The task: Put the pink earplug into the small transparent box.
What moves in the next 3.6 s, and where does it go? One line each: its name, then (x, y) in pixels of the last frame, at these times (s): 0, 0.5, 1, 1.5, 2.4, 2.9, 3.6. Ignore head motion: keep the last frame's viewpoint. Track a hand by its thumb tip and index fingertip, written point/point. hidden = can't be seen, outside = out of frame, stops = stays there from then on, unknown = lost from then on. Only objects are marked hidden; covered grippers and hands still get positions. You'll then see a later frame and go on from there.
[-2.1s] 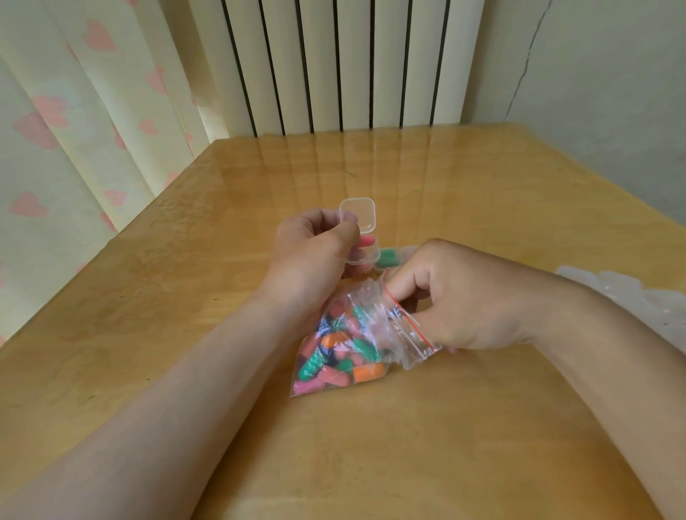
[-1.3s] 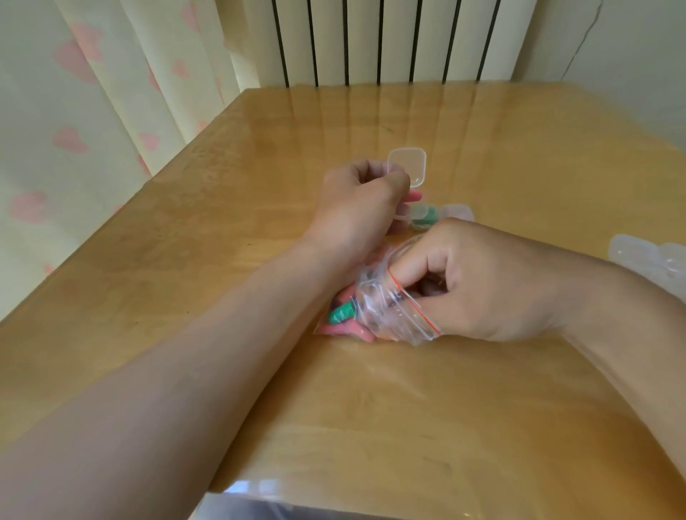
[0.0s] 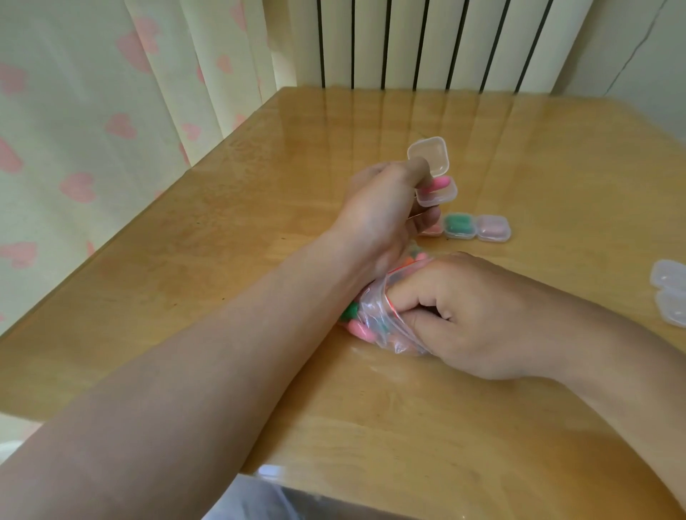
clear zip bag of colorful earplugs: (381, 311) (387, 313) (380, 324) (408, 301) (451, 286) (444, 271) (454, 274)
small clear box with bright pink earplugs: (434, 185) (425, 184) (382, 201) (394, 197) (418, 227) (414, 206) (424, 235)
left hand: (425, 185)/(432, 176) (407, 168)/(415, 165) (378, 206)/(381, 191) (390, 196)/(391, 179) (409, 226)/(415, 208) (405, 205)/(410, 184) (418, 226)/(421, 211)
right hand: (409, 310)/(427, 320) (382, 327)/(423, 352) (372, 327)/(396, 361) (394, 297)/(404, 304) (451, 287)/(444, 283) (463, 281)/(464, 286) (458, 280)/(474, 268)

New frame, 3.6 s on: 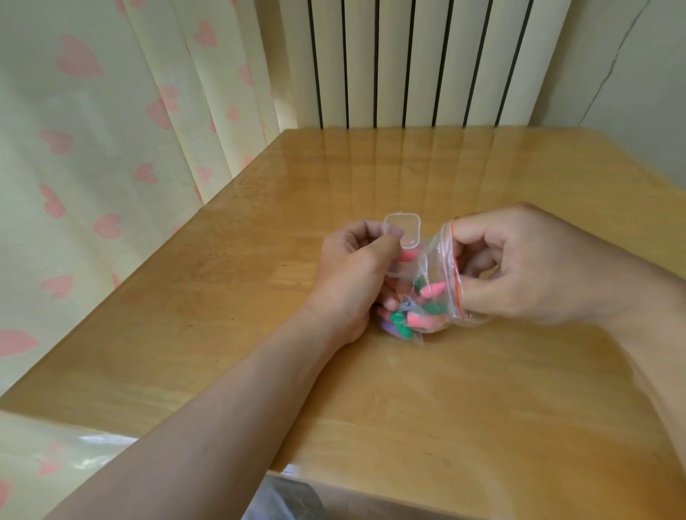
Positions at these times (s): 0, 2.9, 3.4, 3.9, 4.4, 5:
clear zip bag of colorful earplugs: (429, 289) (446, 322) (446, 319) (451, 307) (473, 285) (500, 187)
small clear box with bright pink earplugs: (404, 257) (377, 264) (377, 262) (376, 260) (380, 242) (380, 242)
left hand: (398, 250)/(401, 237) (369, 238)/(369, 247) (365, 237)/(368, 241) (361, 234)/(366, 240) (354, 209)/(363, 220) (470, 230)/(475, 246)
right hand: (430, 294)/(441, 283) (498, 293)/(502, 297) (497, 283)/(498, 296) (497, 244)/(470, 267) (502, 221)/(501, 238) (587, 124)/(575, 133)

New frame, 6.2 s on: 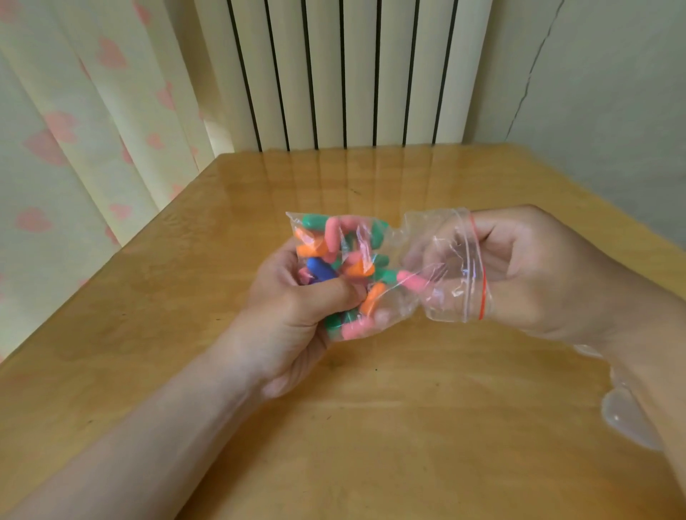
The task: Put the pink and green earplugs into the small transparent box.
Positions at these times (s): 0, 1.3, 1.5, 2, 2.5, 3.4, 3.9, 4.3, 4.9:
clear zip bag of colorful earplugs: (384, 272) (409, 384) (415, 401) (404, 401) stops
small clear box with bright pink earplugs: (318, 300) (318, 300) (318, 300) (318, 300) (335, 302) (354, 292) (346, 282) (349, 283) (358, 288)
bright pink foam earplug: (414, 281) (403, 278) (386, 290) (375, 299) (373, 300) (361, 300) (363, 294) (364, 290) (368, 295)
salmon pink foam earplug: hidden hidden (413, 385) (442, 412) stops
left hand: (372, 298)/(377, 237) (364, 322)/(360, 342) (377, 344)/(373, 365) (303, 271)/(299, 257) (315, 259)/(314, 275) (346, 269)/(344, 267) (347, 284)/(347, 254) (357, 272)/(353, 252) (365, 301)/(367, 265)
right hand: (414, 311)/(432, 293) (417, 287)/(412, 270) (396, 295)/(397, 284) (388, 301)/(384, 297) (387, 301)/(380, 297) (365, 307)/(359, 298) (373, 301)/(367, 294) (368, 289)/(362, 284) (372, 303)/(373, 281)

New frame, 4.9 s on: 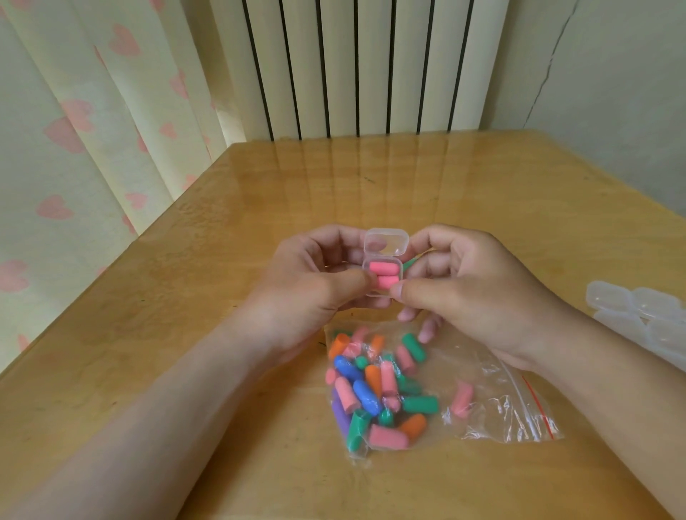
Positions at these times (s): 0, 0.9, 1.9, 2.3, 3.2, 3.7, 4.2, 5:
small clear box with bright pink earplugs: (384, 271) (375, 266) (390, 273) (401, 273) (389, 269) (393, 279) (392, 278) (479, 251)
bright pink foam earplug: (387, 282) (376, 276) (389, 286) (399, 282) (390, 273) (393, 284) (395, 284) (480, 255)
left hand: (385, 287)/(386, 251) (373, 267)/(377, 242) (388, 281)/(388, 265) (393, 256)/(399, 250) (380, 257)/(392, 254) (392, 289)/(387, 266) (390, 290)/(381, 266) (348, 261)/(360, 252)
right hand: (392, 290)/(392, 268) (427, 263)/(407, 262) (391, 280)/(400, 281) (396, 275)/(411, 277) (405, 261)/(383, 267) (395, 281)/(378, 279) (387, 279)/(380, 278) (469, 250)/(471, 230)

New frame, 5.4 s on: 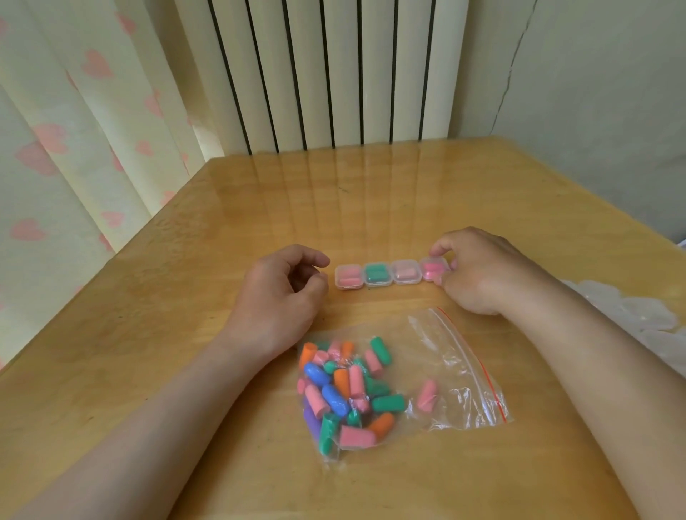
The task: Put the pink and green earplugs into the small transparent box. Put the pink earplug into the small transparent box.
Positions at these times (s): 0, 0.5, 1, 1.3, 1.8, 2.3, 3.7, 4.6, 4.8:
small clear box with bright pink earplugs: (434, 270) (423, 274) (398, 277) (392, 277) stops
bright pink foam earplug: (433, 274) (422, 278) (397, 280) (391, 280) stops
small clear box with salmon earplugs: (349, 277) (337, 278) (318, 280) (314, 280) (308, 279) (302, 278) stops
small clear box with green earplugs: (377, 274) (365, 276) (341, 279) (337, 279) (334, 277) (334, 277) hidden hidden hidden
small clear box with pale pink earplugs: (406, 272) (394, 275) (369, 278) (364, 279) stops
left hand: (319, 275)/(330, 265) (314, 275)/(323, 267) (323, 281)/(323, 273) (330, 285)/(329, 278) (327, 266)/(327, 268) (373, 318)/(377, 326) (359, 285)/(356, 256) (361, 288)/(359, 264) (325, 241)/(338, 244)
right hand: (430, 270)/(428, 246) (418, 273)/(417, 253) (403, 279)/(403, 271) (398, 281)/(397, 271) (399, 268)/(385, 238) (487, 280)/(473, 266) (360, 276)/(343, 253) (361, 287)/(346, 256) (365, 297)/(335, 261)

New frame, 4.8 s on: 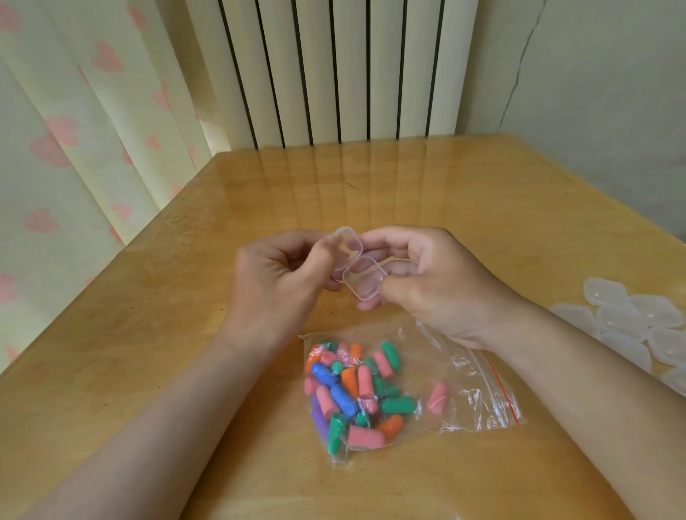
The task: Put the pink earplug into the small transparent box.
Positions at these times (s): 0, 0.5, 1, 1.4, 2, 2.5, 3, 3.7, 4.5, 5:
clear zip bag of colorful earplugs: (400, 386) (400, 386) (393, 383) (367, 369) (357, 379) (370, 377) (370, 377) (370, 377) (371, 381) (357, 381)
small clear hinged box: (360, 270) (357, 275) (372, 299) (339, 269) (348, 274) (355, 283) (361, 269) (366, 276) (362, 278) (353, 272)
salmon pink foam earplug: (437, 398) (437, 398) (437, 398) (437, 398) (377, 367) (397, 287) (369, 265) (364, 275) (362, 282) (354, 275)
left hand: (335, 235)/(348, 238) (354, 271)/(349, 222) (371, 292)/(374, 244) (335, 259)/(329, 211) (342, 268)/(339, 222) (352, 273)/(354, 224) (350, 268)/(351, 215) (363, 270)/(359, 215) (368, 277)/(361, 224) (360, 271)/(349, 224)
right hand: (374, 290)/(344, 255) (422, 282)/(378, 273) (432, 315)/(411, 299) (424, 331)/(424, 334) (393, 352)/(387, 359) (402, 284)/(397, 274) (378, 271)/(380, 255) (364, 277)/(367, 271) (417, 350)/(424, 343) (372, 331)/(368, 361)

